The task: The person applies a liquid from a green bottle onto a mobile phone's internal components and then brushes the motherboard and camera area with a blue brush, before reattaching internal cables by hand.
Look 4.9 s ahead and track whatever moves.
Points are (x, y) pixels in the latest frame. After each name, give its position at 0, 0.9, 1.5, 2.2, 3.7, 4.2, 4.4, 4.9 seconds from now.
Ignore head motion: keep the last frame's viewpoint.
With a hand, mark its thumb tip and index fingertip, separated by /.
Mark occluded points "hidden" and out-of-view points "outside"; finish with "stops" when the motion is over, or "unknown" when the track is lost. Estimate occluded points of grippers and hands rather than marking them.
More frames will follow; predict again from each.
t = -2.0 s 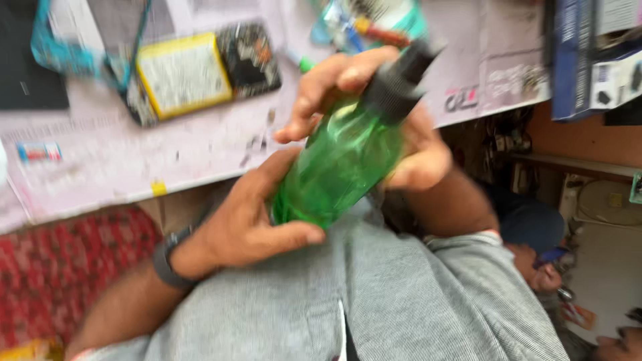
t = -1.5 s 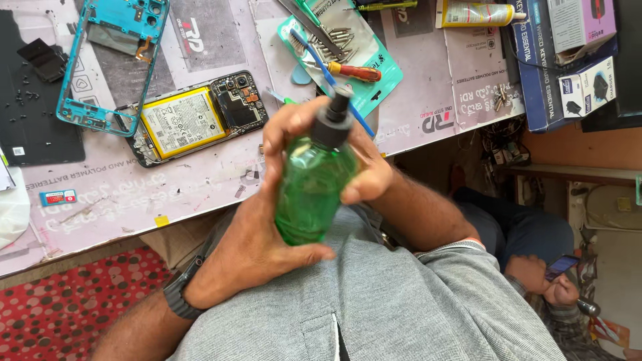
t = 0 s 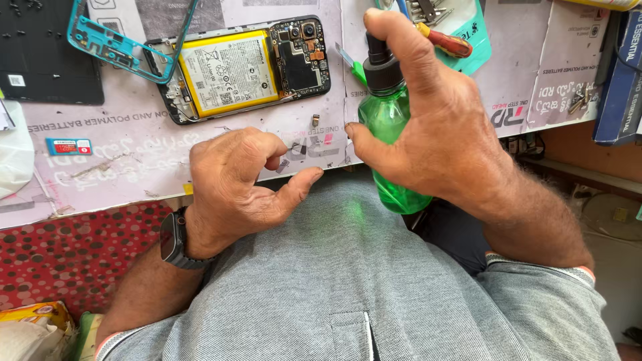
green spray bottle: (385, 120) (367, 122) (378, 114) (374, 118) (412, 91) hidden hidden hidden
blue brush: (404, 8) (404, 8) (404, 8) (404, 8) (404, 8) (404, 8) (404, 8) (414, 39)
left hand: (317, 171)/(278, 155) (325, 142)/(279, 89) (325, 145)/(281, 87) (322, 144)/(282, 90) (322, 143)/(280, 87) (321, 141)/(276, 87) (317, 138)/(277, 85) (310, 135)/(278, 84)
right hand: (354, 130)/(378, 28) (343, 138)/(344, 32) (349, 130)/(370, 26) (348, 136)/(356, 38) (388, 98)/outside unknown

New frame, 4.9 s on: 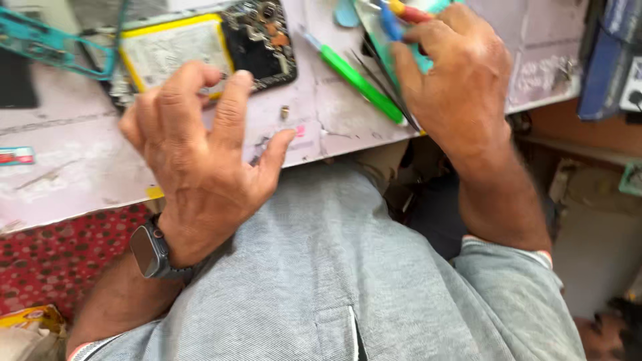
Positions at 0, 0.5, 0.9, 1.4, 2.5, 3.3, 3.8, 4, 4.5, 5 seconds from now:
blue brush: (392, 28) (353, 56) (344, 52) (356, 28) (298, 9) (300, 14) (318, 17) (323, 20) (339, 20) (345, 18)
opened phone with yellow-edged battery: (196, 53) (195, 73) (196, 72) (190, 77) (189, 70) (191, 72) stops
left hand: (285, 137)/(244, 85) (259, 125)/(250, 66) (252, 118)/(246, 67) (255, 125)/(248, 78) (253, 120)/(245, 82) (251, 117)/(245, 82) (249, 120)/(240, 82) stops
right hand: (400, 46)/(412, 42) (390, 70)/(388, 53) (392, 59)/(378, 50) (398, 48)/(388, 34) (370, 32)/(350, 21) (369, 28)/(351, 23) (375, 41)/(363, 25) (380, 41)/(367, 27) (396, 45)/(383, 27) (396, 46)/(384, 28)

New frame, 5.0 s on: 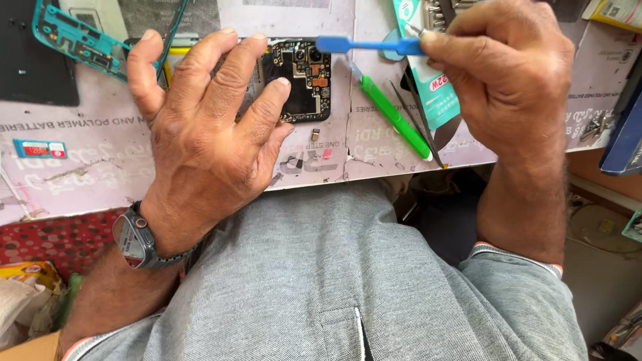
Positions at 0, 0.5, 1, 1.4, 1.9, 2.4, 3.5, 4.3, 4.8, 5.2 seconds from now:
blue brush: (408, 46) (407, 64) (408, 61) (398, 75) (391, 62) (365, 47) (373, 32) (411, 47) (413, 61) (409, 61)
right hand: (440, 67)/(432, 48) (443, 76)/(434, 64) (430, 78)/(422, 69) (428, 83)/(421, 78) (426, 70)/(410, 63) (417, 53)/(396, 47) (406, 44)/(399, 26) (434, 61)/(434, 50) (434, 70)/(430, 60) (438, 66)/(434, 57)

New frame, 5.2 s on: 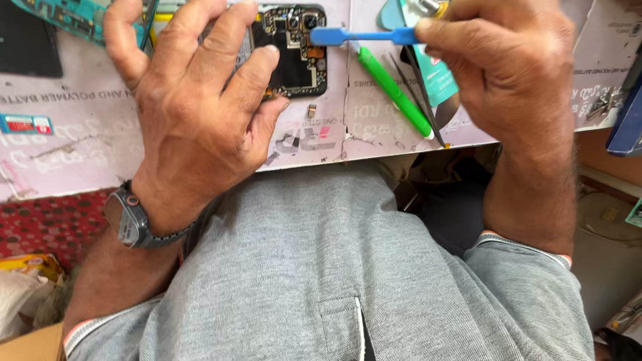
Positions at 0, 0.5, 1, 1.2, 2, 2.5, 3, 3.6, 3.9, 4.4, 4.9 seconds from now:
blue brush: (403, 36) (388, 34) (365, 22) (353, 11) (359, 12) (358, 7) (380, 48) (396, 48) (381, 90) (380, 92) (396, 82)
left hand: (260, 110)/(260, 68) (261, 112)/(258, 63) (266, 107)/(259, 67) (263, 105)/(258, 64) (265, 108)/(259, 66) (263, 109)/(258, 65) (264, 112)/(250, 65) (256, 111)/(247, 73) (254, 111)/(252, 71) (249, 115)/(249, 66) (246, 113)/(245, 72)
right hand: (434, 40)/(429, 30) (427, 45)/(415, 30) (407, 30)/(397, 21) (398, 18)/(385, 10) (400, 13)/(385, 10) (394, 26)/(382, 21) (406, 55)/(398, 47) (425, 74)/(418, 69) (420, 103)/(409, 94) (393, 94)/(387, 89) (433, 90)/(418, 81)

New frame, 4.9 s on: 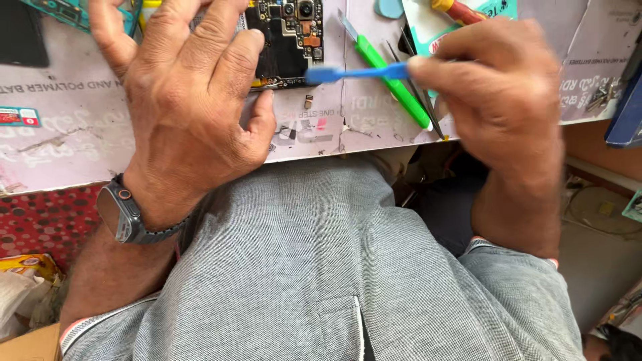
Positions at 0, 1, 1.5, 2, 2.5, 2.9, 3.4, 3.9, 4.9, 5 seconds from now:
blue brush: (396, 71) (415, 45) (413, 20) outside outside outside outside outside outside outside
left hand: (243, 101)/(243, 58) (253, 98)/(248, 49) (253, 95)/(247, 48) (257, 91)/(248, 47) (261, 93)/(250, 49) (264, 90)/(249, 49) (264, 92)/(252, 51) (262, 88)/(249, 46) (256, 92)/(247, 47) (257, 91)/(248, 46)
right hand: (434, 80)/(419, 70) (458, 56)/(441, 45) (458, 35)/(446, 18) (461, 20)/(452, 1) (457, 6)/outside (462, 11)/outside (436, 3)/outside outside outside outside

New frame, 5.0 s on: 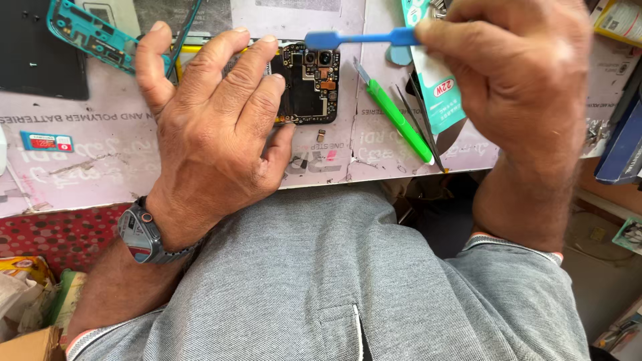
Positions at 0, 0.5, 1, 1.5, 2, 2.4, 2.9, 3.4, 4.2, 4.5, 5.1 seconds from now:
blue brush: (403, 36) (384, 39) (410, 50) (428, 61) (400, 72) (396, 71) (396, 70) (374, 46) (372, 56) (374, 51) (369, 64)
right hand: (434, 54)/(427, 46) (416, 49)/(407, 47) (447, 62)/(442, 54) (454, 76)/(445, 65) (443, 77)/(427, 70) (433, 76)/(422, 69) (435, 72)/(423, 69) (423, 67)/(410, 53) (416, 59)/(399, 56) (419, 63)/(405, 51) (407, 68)/(398, 63)

